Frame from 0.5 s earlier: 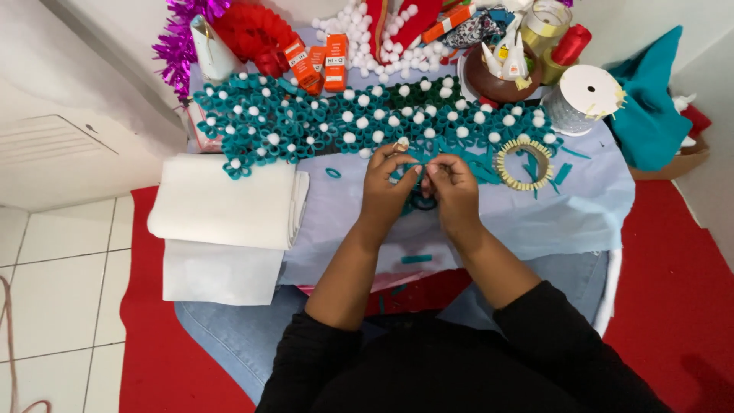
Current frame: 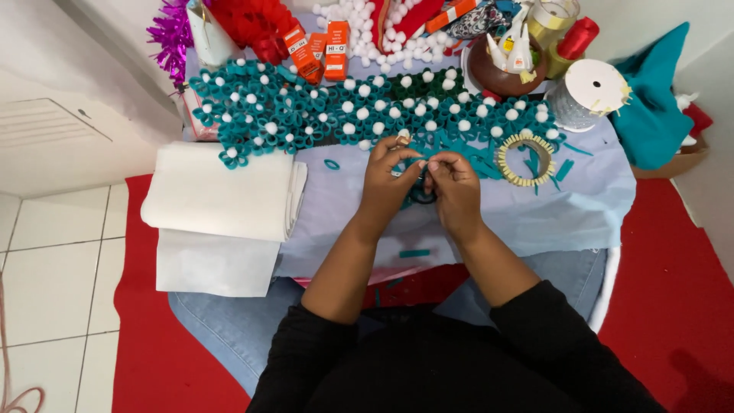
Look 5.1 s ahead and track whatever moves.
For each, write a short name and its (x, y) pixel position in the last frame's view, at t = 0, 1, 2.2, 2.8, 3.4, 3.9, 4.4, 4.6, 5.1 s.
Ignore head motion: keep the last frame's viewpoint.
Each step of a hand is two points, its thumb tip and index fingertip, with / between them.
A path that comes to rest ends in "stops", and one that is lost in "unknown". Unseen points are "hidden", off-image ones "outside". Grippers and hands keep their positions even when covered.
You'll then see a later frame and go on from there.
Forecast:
teal felt strip loop: (417, 163) (418, 161) (419, 161) (419, 163) (419, 165) (425, 171) (428, 177) (421, 169) (421, 165)
left hand: (421, 162)/(420, 156) (420, 161)/(419, 155) (422, 163)/(421, 156) (421, 163)/(421, 156) (424, 168)/(425, 163) (431, 177)/(429, 169) (436, 184)/(434, 169) (432, 176)/(425, 165) (432, 174)/(423, 161)
right hand: (432, 163)/(433, 159) (432, 161)/(433, 157) (430, 164)/(430, 157) (430, 166)/(429, 158) (431, 162)/(429, 161) (434, 169)/(432, 153) (441, 183)/(430, 155) (443, 174)/(433, 158) (438, 165)/(435, 158)

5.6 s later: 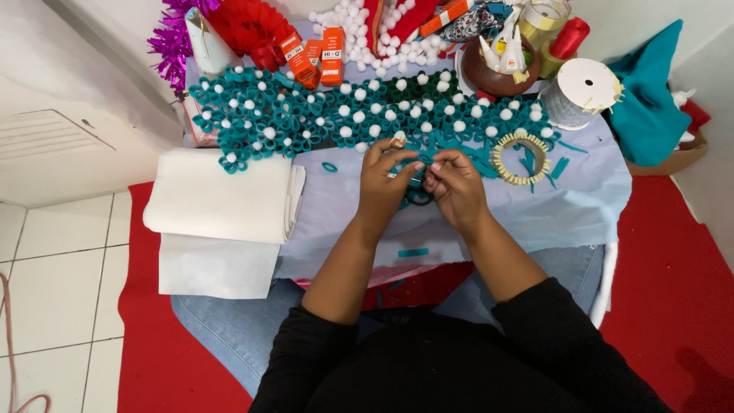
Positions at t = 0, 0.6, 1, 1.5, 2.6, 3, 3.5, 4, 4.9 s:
teal felt strip loop: (423, 162) (428, 158) (423, 157) hidden (333, 180) stops
left hand: (421, 164)/(415, 157) (419, 161)/(423, 153) (407, 157)/(414, 150) (408, 160)/(372, 163) (425, 161)/(423, 156) (433, 166)/(433, 154) (438, 171)/(438, 166) (435, 171)/(439, 157) (431, 170)/(428, 164)
right hand: (436, 165)/(437, 158) (428, 167)/(436, 156) (422, 167)/(428, 152) (328, 182)/(328, 171) (437, 165)/(446, 169) (432, 174)/(438, 178) (441, 172)/(445, 179) (440, 179)/(443, 180) (439, 173)/(442, 159)

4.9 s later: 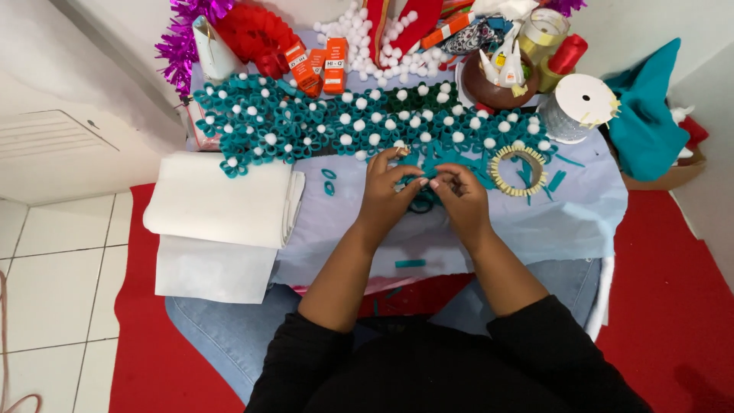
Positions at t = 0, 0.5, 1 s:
right hand: (434, 182)/(437, 169) (437, 181)/(438, 176) (551, 171)/(553, 173)

